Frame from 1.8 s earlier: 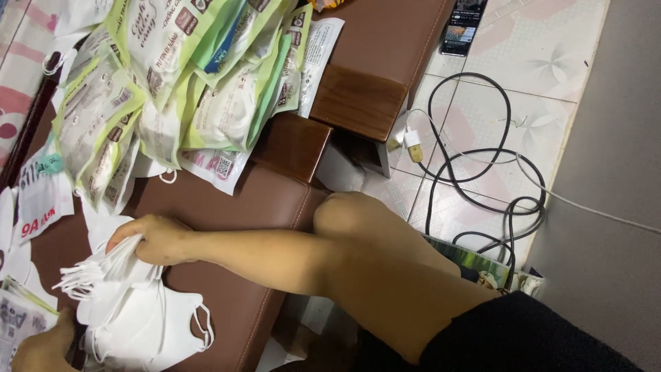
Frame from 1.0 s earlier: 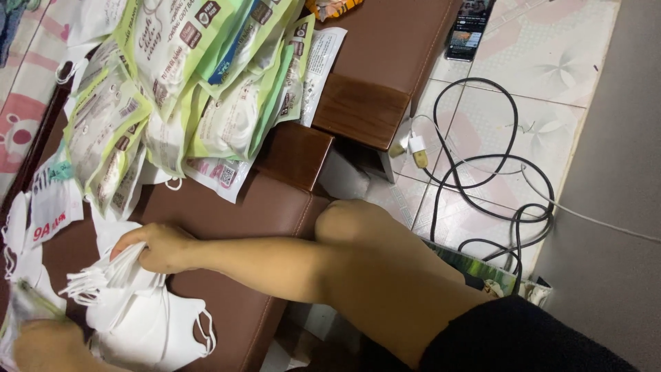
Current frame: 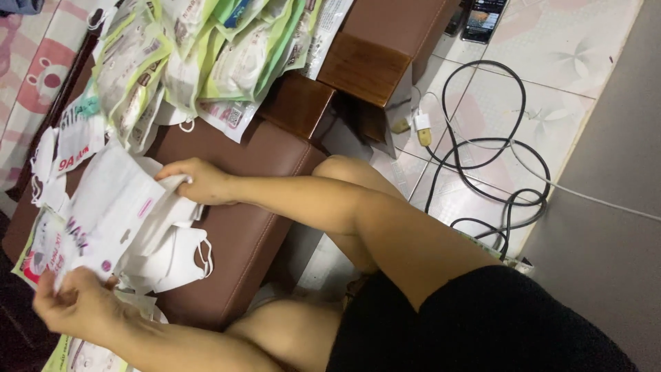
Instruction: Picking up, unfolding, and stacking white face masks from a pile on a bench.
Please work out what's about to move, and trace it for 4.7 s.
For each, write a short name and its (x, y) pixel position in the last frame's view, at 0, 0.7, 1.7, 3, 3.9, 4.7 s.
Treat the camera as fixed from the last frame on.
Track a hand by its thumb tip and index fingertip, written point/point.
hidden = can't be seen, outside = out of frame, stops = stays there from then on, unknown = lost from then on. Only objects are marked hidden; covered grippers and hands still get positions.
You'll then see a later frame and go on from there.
bunch of folded white masks: (170, 212) (164, 200) (189, 166) (201, 203) (200, 206) (179, 204)
white 9A mask plastic pouch: (105, 212) hidden (147, 230) (113, 265) (133, 229) (164, 217)
right hand: (184, 187)/(154, 180) (194, 182)/(160, 178) (206, 147)/(182, 132) (231, 191)/(208, 177) (227, 213)/(227, 206) (208, 233)/(221, 221)

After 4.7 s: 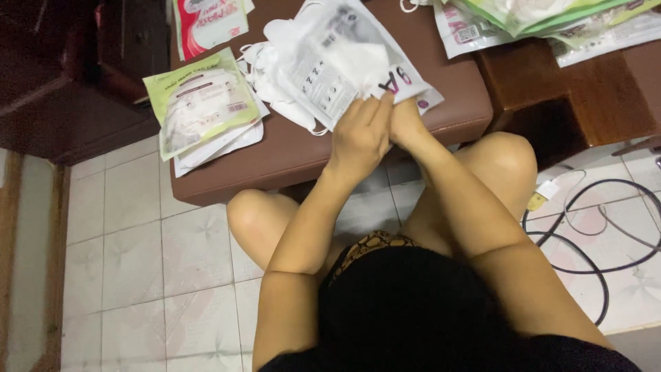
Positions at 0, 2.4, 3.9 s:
stack of white face masks: (281, 77) (281, 77) (217, 85)
left hand: (389, 116)/(392, 96) (259, 79)/(267, 75) (180, 95)/(178, 86)

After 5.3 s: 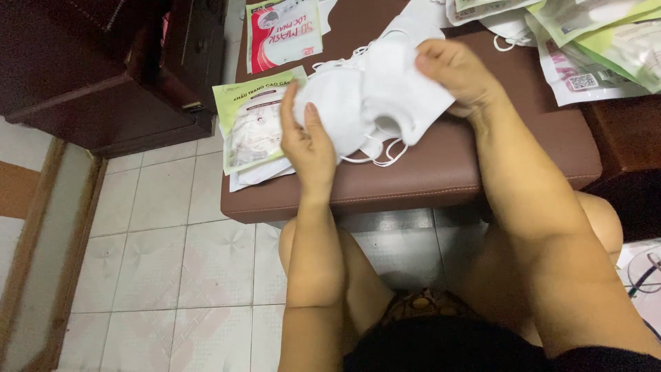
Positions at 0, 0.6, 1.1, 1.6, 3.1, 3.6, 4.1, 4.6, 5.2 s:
stack of white face masks: (333, 112) (367, 140) (351, 120) (345, 119) (327, 112) (345, 119) (350, 120) (347, 112) (355, 110)
white face mask: (405, 88) (384, 126) (356, 108) (347, 108) hidden hidden hidden hidden hidden
white face mask: hidden hidden (396, 103) (409, 40) (327, 99) (345, 107) hidden hidden hidden
white face mask: hidden hidden hidden (397, 103) (397, 103) (404, 82) (357, 101) (347, 95) (355, 98)
left hand: (307, 108)/(292, 86) (361, 111)/(352, 91) (322, 114)/(325, 91) (318, 124)/(333, 107) (291, 112)/(254, 91) (318, 112)/(289, 84) (323, 112)/(294, 83) (317, 118)/(329, 107) (321, 115)/(332, 102)
right hand: (417, 62)/(415, 61) (380, 105)/(382, 108) (388, 121)/(380, 77) (434, 38)/(428, 29) (419, 69)/(422, 51) (420, 44)/(429, 38) (397, 81)/(394, 71) (399, 114)/(383, 90) (394, 103)/(387, 94)

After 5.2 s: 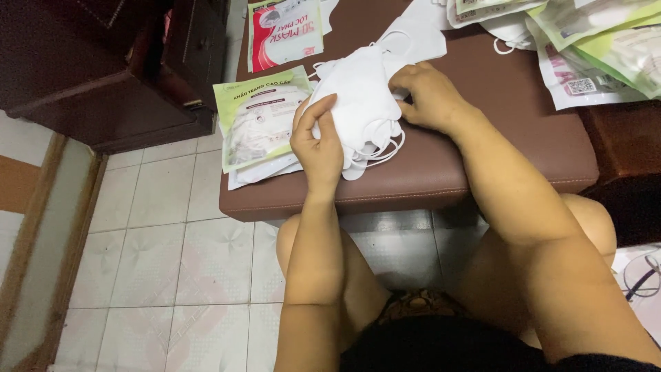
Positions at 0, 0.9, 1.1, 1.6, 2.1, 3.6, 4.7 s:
stack of white face masks: (356, 109) (356, 109) (359, 108) (360, 109) (359, 112) (376, 125) (373, 128)
white face mask: hidden hidden hidden (397, 84) (415, 44) (378, 109) (374, 117)
left hand: (322, 113)/(334, 101) (323, 114)/(335, 101) (325, 115)/(336, 100) (328, 115)/(340, 101) (326, 115)/(336, 100) (341, 117)/(353, 101) (339, 120)/(355, 108)
right hand: (396, 103)/(389, 94) (451, 24)/(464, 6) (400, 91)/(415, 41) (395, 108)/(387, 72) (445, 28)/(441, 24) (409, 78)/(407, 72) (422, 64)/(431, 65)

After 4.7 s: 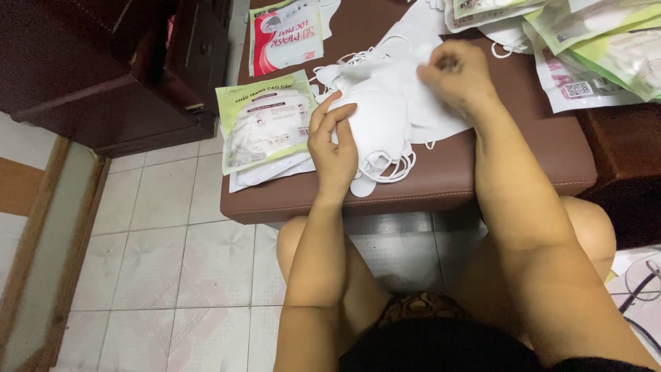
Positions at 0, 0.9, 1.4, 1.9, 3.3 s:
stack of white face masks: (374, 129) (351, 117) (360, 115) (399, 126) (398, 136)
white face mask: (401, 85) (356, 77) (360, 90) (404, 94) hidden
white face mask: (439, 119) (439, 119) (439, 119) (463, 109) (411, 80)
left hand: (340, 121)/(355, 110) (343, 107)/(314, 92) (333, 106)/(332, 107) (374, 105)/(373, 125) (357, 99)/(373, 114)
right hand: (422, 66)/(431, 67) (384, 97)/(382, 101) (418, 79)/(433, 53) (427, 84)/(429, 78) (417, 60)/(431, 56)

